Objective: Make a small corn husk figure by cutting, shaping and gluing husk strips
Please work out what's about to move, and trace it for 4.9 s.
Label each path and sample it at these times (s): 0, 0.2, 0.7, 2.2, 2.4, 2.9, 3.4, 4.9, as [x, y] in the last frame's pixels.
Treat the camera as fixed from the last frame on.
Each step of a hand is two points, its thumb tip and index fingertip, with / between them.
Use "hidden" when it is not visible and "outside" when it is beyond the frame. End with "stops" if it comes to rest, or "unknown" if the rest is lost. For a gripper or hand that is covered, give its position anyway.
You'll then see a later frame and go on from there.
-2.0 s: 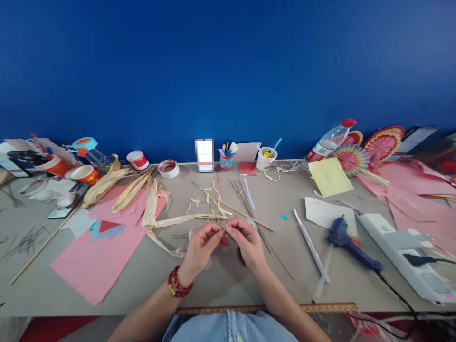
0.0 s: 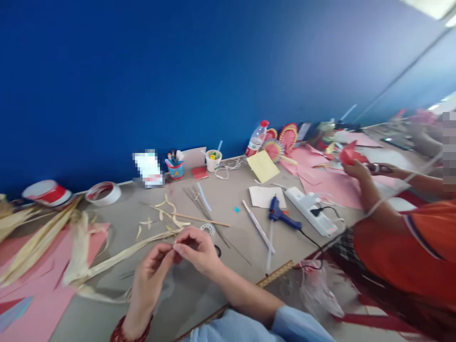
small corn husk figure: [175, 246] [175, 244] [174, 243] [138, 245] [124, 254] [179, 264] [191, 270] [171, 251]
left hand: [173, 250]/[173, 251] [173, 249]/[172, 248] [175, 249]/[178, 248] [135, 239]/[136, 247] [118, 241]/[117, 248] [181, 262]/[179, 266] [193, 271]/[193, 273] [172, 247]/[172, 252]
right hand: [175, 245]/[177, 247] [175, 246]/[177, 246] [177, 244]/[177, 248] [154, 259]/[131, 238] [168, 248]/[153, 252] [166, 243]/[159, 248] [157, 248]/[158, 247] [182, 238]/[183, 240]

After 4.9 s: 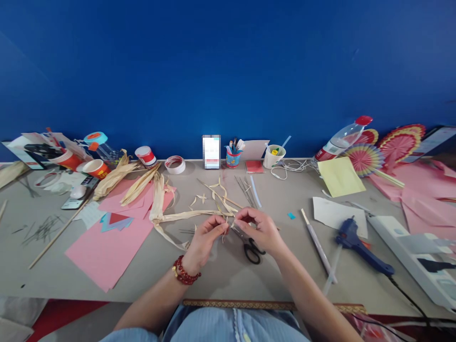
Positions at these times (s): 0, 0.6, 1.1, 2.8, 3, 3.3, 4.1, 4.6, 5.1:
blue hot glue gun: [352, 240] [352, 240] [352, 240] [354, 246] [291, 248] [267, 246] [260, 250] stops
right hand: [237, 221]/[237, 223] [237, 221]/[236, 224] [246, 225]/[242, 221] [349, 251]/[330, 243] [282, 253]/[274, 248] [263, 255]/[257, 254] [260, 258]/[254, 249] [259, 259]/[254, 249] [260, 255]/[256, 246]

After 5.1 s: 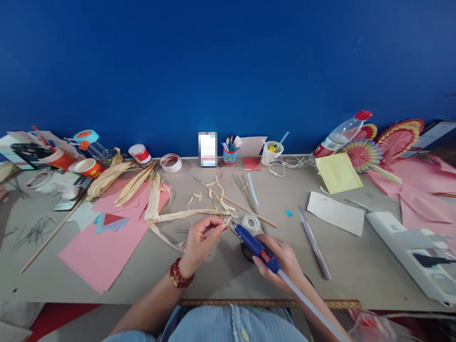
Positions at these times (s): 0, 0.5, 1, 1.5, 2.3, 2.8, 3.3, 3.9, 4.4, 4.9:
blue hot glue gun: [257, 250] [311, 230] [355, 235] [349, 234] stops
left hand: [223, 225]/[225, 226] [219, 224]/[220, 224] [223, 227]/[224, 228] [225, 228]/[226, 231] stops
right hand: [257, 255]/[253, 246] [311, 238]/[313, 230] [349, 242]/[355, 237] [287, 229]/[284, 228] [237, 224]/[237, 228] [237, 223]/[235, 227] [236, 224]/[235, 228] [233, 224]/[232, 226] [233, 225]/[232, 223] [230, 226]/[231, 216]

